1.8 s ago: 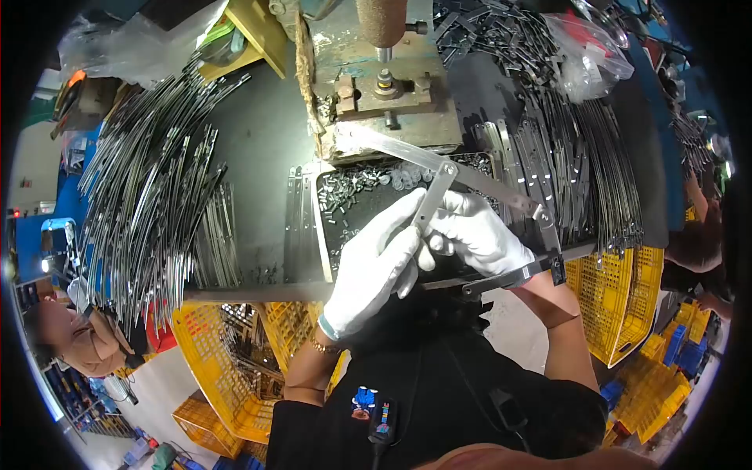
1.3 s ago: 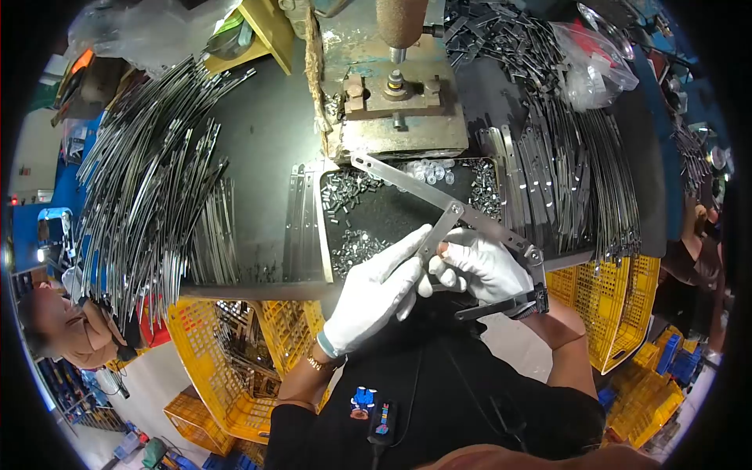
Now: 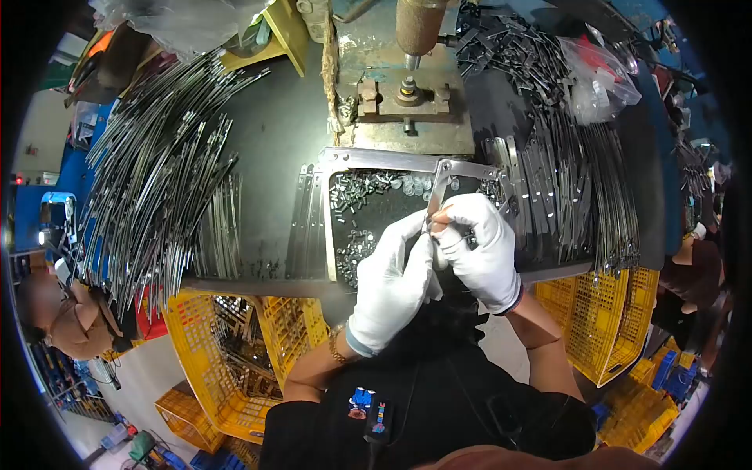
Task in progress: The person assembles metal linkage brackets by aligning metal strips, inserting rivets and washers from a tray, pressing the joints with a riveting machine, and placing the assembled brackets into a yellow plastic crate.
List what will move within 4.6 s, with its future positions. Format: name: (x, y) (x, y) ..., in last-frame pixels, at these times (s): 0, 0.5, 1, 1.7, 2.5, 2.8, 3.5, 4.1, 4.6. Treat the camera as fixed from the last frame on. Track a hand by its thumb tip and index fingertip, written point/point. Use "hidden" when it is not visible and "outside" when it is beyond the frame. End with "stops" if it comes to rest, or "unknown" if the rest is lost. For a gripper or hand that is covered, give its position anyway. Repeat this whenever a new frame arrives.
jointed metal linkage bracket: (443, 170) (413, 160) (417, 153) (415, 117) (411, 80) (411, 80) (399, 119) (334, 137) (273, 150)
left hand: (429, 243)/(428, 214) (393, 223)/(401, 206) (399, 220)/(410, 205) (403, 181)/(412, 168) (412, 107)/(417, 97) (409, 106)/(416, 99) (391, 149)/(407, 150) (335, 177)/(358, 166) (302, 180)/(313, 158)
right hand: (435, 230)/(442, 217) (450, 253)/(440, 218) (448, 216)/(435, 198) (454, 181)/(429, 160) (452, 101)/(440, 85) (448, 99)/(438, 84) (518, 150)/(519, 129) (619, 203)/(620, 204) (610, 206)/(612, 198)

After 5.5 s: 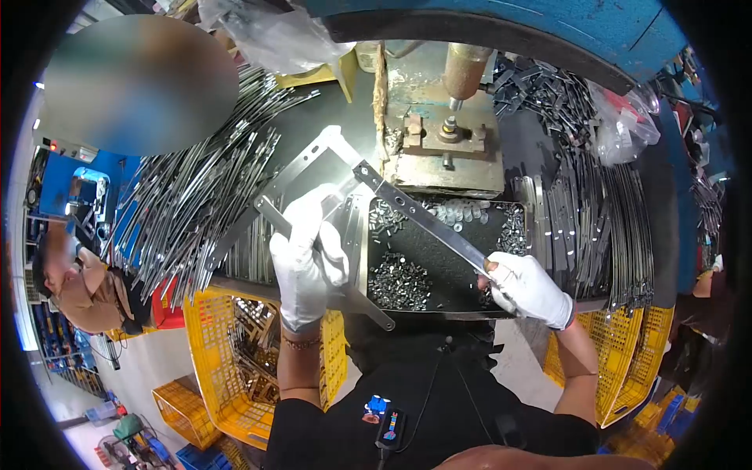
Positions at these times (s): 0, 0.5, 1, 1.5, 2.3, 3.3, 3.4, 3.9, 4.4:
jointed metal linkage bracket: (276, 194) (294, 265) (310, 324) (359, 318) (452, 305) (453, 316) (453, 314) (449, 310) (463, 248)
long metal track rail: (429, 223) (319, 175) (256, 282) (292, 268) (383, 249) (402, 275) (401, 272) (394, 267) (387, 226)
left hand: (310, 207)/(331, 195) (304, 272)/(323, 234) (242, 273)/(245, 251) (302, 275)/(304, 260) (395, 247)/(403, 242) (429, 239)/(448, 210) (430, 235)/(447, 205) (449, 213)/(445, 210) (449, 135)/(439, 155)
right hand: (488, 266)/(485, 287) (432, 271)/(438, 278) (405, 243)/(391, 236) (400, 257)/(401, 242) (496, 212)/(475, 177) (466, 238)/(447, 207) (465, 234)/(447, 204) (460, 230)/(444, 194) (472, 158)/(462, 153)

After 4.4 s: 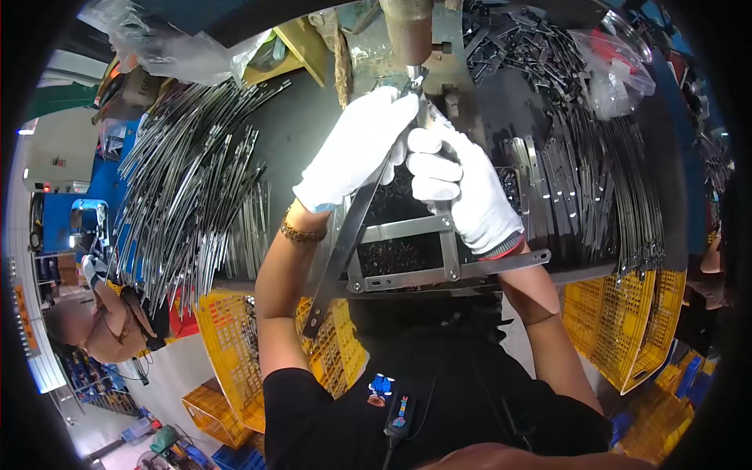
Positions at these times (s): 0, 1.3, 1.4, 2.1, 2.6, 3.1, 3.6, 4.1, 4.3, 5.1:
jointed metal linkage bracket: (442, 226) (106, 265) (101, 232) hidden hidden hidden hidden hidden hidden hidden
long metal track rail: (358, 211) (83, 271) (86, 236) hidden hidden hidden hidden hidden hidden hidden
long flat metal strip with holes: hidden hidden hidden hidden (333, 226) (269, 199) (379, 258) (404, 285) stops
left hand: (411, 106)/(406, 128) (95, 296)/(91, 292) (88, 255)/(87, 254) (282, 165)/(274, 165) (332, 183)/(318, 188) (275, 176)/(277, 167) (394, 243)/(398, 212) (415, 260)/(417, 231) (418, 252)/(425, 234) (440, 241)/(444, 228)
right hand: (440, 126)/(427, 123) (352, 230)/(327, 208) (356, 233)/(333, 209) (427, 205)/(403, 187) (389, 213)/(387, 200) (404, 214)/(402, 204) (411, 221)/(401, 224) (440, 245)/(423, 255) (453, 208)/(458, 199) (449, 248)/(445, 231)

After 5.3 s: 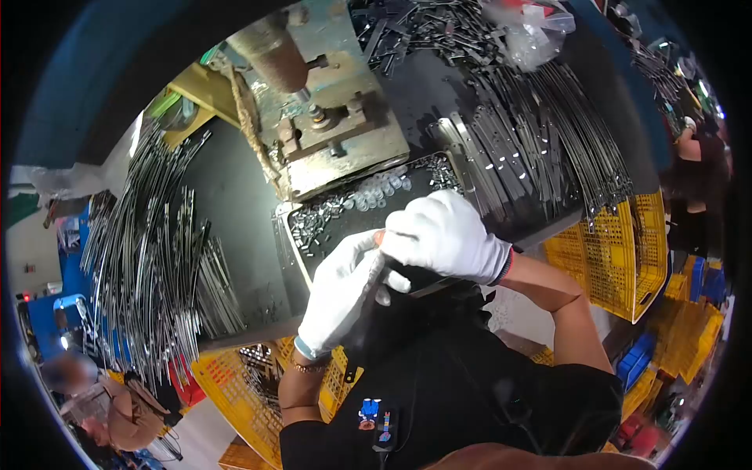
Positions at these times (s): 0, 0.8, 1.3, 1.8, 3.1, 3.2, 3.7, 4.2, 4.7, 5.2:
long flat metal strip with holes: (367, 300) hidden hidden (380, 288) (378, 292) (376, 292) (310, 244) (276, 208) stops
short hinged metal arms with black slider: hidden hidden (486, 113) (449, 228) (438, 239) (437, 240) (385, 145) (359, 98) stops
left hand: (383, 252)/(388, 238) (374, 235)/(385, 250) (375, 220)/(385, 230) (386, 220)/(387, 214) (385, 235)/(386, 226) (383, 234)/(385, 226) (321, 156)/(335, 155) (297, 117)/(312, 129) stops
right hand: (401, 248)/(386, 240) (491, 67)/(489, 67) (504, 121)/(488, 109) (444, 211)/(419, 203) (431, 223)/(410, 211) (427, 222)/(408, 208) (369, 123)/(349, 123) (342, 83)/(324, 91) stops

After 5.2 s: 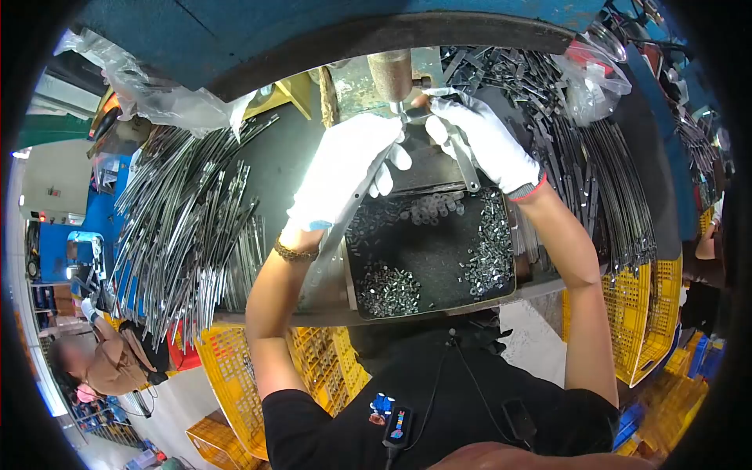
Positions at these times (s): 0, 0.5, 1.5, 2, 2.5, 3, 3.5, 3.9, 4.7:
long flat metal strip with holes: (351, 202) (347, 202) (419, 241) (420, 250) (441, 226) (460, 229) (444, 238) (444, 236) (390, 235)
short hinged metal arms with black slider: (449, 125) (451, 122) (509, 145) (504, 152) (552, 120) (572, 144) (550, 123) (549, 129) (457, 116)
left hand: (395, 126)/(404, 140) (358, 167)/(382, 163) (411, 243)/(415, 237) (416, 253)/(423, 235) (434, 234)/(437, 201) (451, 243)/(455, 206) (443, 244)/(445, 212) (440, 244)/(444, 216) (388, 241)/(391, 227)
right hand: (436, 106)/(417, 107) (434, 102)/(417, 104) (485, 216)/(486, 214) (458, 233)/(458, 226) (457, 220)/(441, 219) (473, 227)/(464, 223) (465, 235)/(450, 227) (473, 241)/(452, 232) (476, 288)/(474, 287)

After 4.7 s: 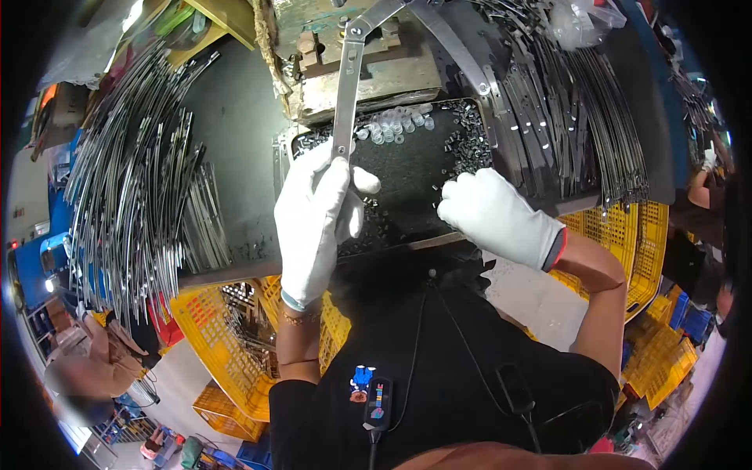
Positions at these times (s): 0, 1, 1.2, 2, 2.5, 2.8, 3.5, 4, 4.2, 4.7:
long flat metal strip with holes: (341, 155) (347, 164) (380, 158) (443, 163) (499, 169) (513, 179) (515, 196) (502, 194) stops
short hinged metal arms with black slider: (417, 7) (412, 14) (456, 21) (508, 52) (562, 66) (579, 86) (576, 106) (564, 104) (566, 107) (568, 110)
narrow flat metal link strip: hidden hidden (529, 108) (582, 107) (592, 120) (583, 126) (573, 131) (563, 127) stops
left hand: (338, 163)/(342, 147) (347, 171)/(356, 159) (376, 168)/(381, 154) (446, 178)/(440, 153) (497, 182)/(496, 168) (514, 189)/(512, 172) (516, 205)/(514, 190) (505, 205)/(499, 190) stops
right hand: (455, 216)/(452, 214) (524, 130)/(534, 125) (527, 134)/(534, 138) (582, 129)/(574, 120) (589, 131)/(588, 120) (584, 133)/(580, 123) (580, 124)/(570, 102) (571, 123)/(558, 105) (567, 122)/(560, 100) (574, 125)/(568, 98)

